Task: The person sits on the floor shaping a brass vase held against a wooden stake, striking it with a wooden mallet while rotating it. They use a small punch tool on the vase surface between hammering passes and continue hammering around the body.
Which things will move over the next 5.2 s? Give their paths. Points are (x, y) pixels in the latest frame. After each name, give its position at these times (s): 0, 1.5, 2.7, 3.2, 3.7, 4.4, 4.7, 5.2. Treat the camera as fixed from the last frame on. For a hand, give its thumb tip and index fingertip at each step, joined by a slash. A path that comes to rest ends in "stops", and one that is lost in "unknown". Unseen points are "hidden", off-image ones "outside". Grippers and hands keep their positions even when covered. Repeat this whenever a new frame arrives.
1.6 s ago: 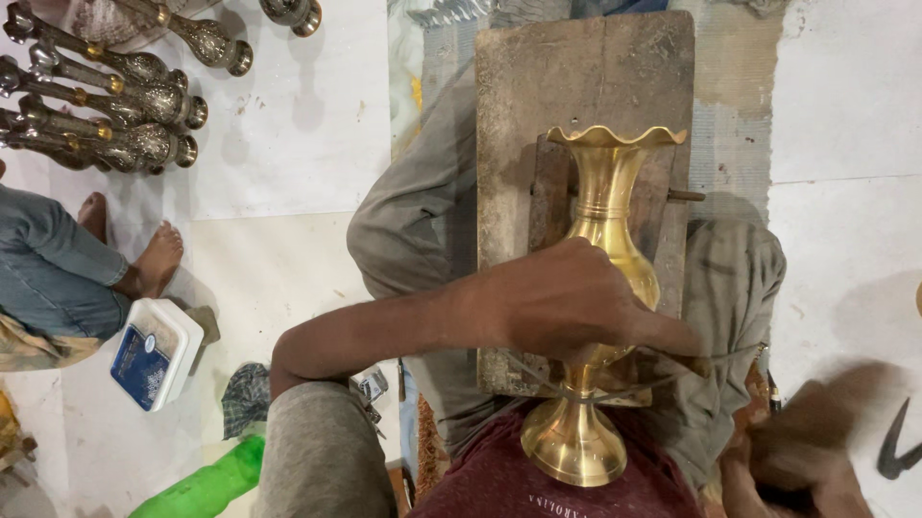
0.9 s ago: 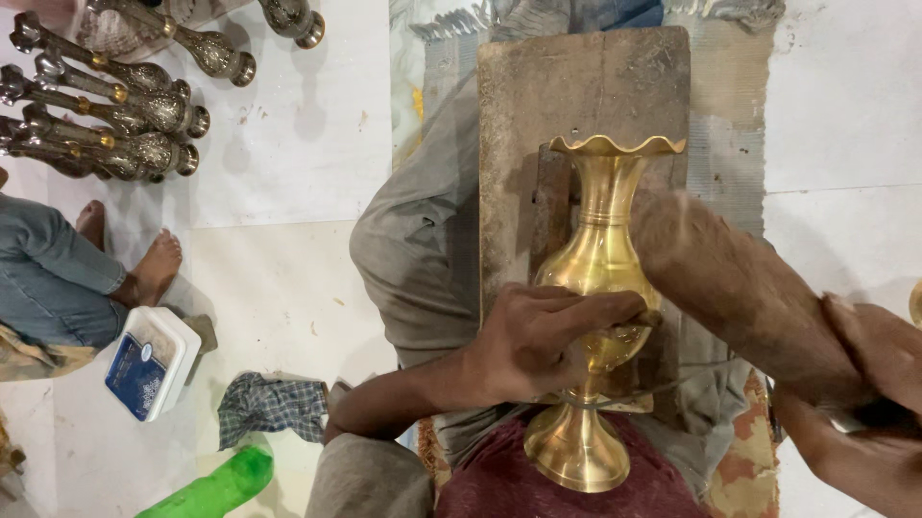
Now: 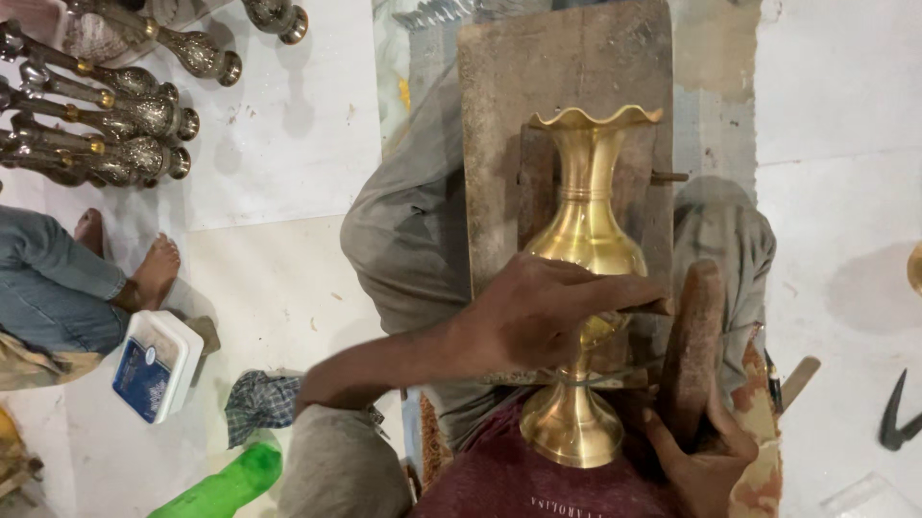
wooden mallet stick: (693, 353) (693, 362) (652, 283) (744, 371) (690, 393) (736, 389) (690, 331) (622, 327)
small metal punch tool: (651, 305) hidden hidden (646, 337) (648, 342) (649, 348) (574, 317) (617, 336)
brass vase with wavy rim: (585, 273) (575, 277) (571, 283) (574, 277) (571, 275) (567, 278) (568, 280) (564, 274)
left hand: (607, 321)/(659, 276) (602, 343)/(638, 302) (571, 347)/(605, 294) (611, 358)/(649, 308) (605, 335)/(650, 327) (608, 337)/(657, 323) (593, 350)/(583, 286) (551, 346)/(564, 323)
right hand: (650, 415)/(692, 375) (725, 416)/(744, 412) (739, 378)/(733, 291) (710, 428)/(747, 388) (685, 436)/(727, 408) (702, 429)/(741, 407) (704, 408)/(740, 358) (757, 384)/(715, 343)

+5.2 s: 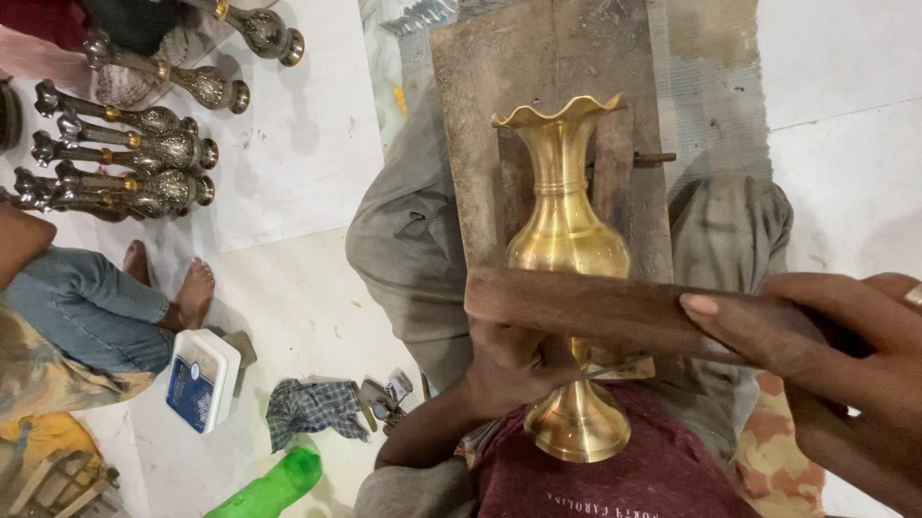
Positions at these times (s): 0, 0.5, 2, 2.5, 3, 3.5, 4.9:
wooden mallet stick: (634, 314) (776, 355) (753, 243) (626, 238) (680, 195) (811, 230) outside
small metal punch tool: (625, 324) (672, 340) (577, 275) (599, 269) (623, 263) (671, 251) (684, 267)
brass vase with wavy rim: (569, 263) (568, 266) (603, 276) (623, 288) (613, 274) (614, 262) (615, 267)
left hand: (563, 337)/(573, 313) (634, 334)/(663, 316) (570, 278)/(570, 253) (590, 293)/(588, 272) (591, 281)/(612, 245) (621, 273)/(670, 238) (634, 272)/(697, 244)
right hand: (784, 364)/(731, 323) (712, 402)/(765, 370) (752, 322)/(801, 243) (826, 289)/(715, 192) (861, 259)/(774, 149) (903, 312)/(885, 201) outside

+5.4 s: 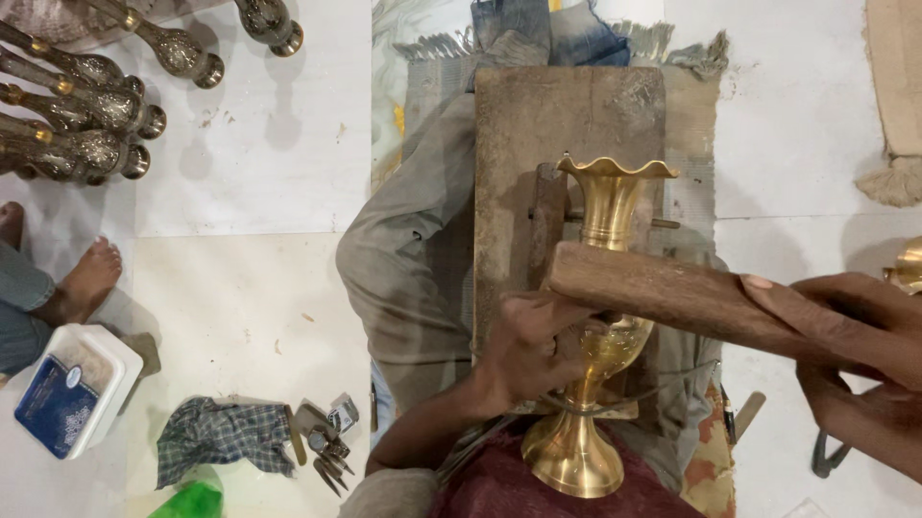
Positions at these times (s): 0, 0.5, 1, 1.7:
wooden mallet stick: (691, 302) (673, 258) (663, 211) (747, 268)
small metal punch tool: (605, 317) (594, 283) (590, 282) (638, 290)
left hand: (584, 339)/(604, 299) (594, 309)/(608, 290) (596, 296)/(589, 272) (607, 315)/(651, 276)
right hand: (811, 371)/(794, 276) (766, 337)/(724, 237) (762, 288)/(705, 181) (825, 334)/(805, 234)

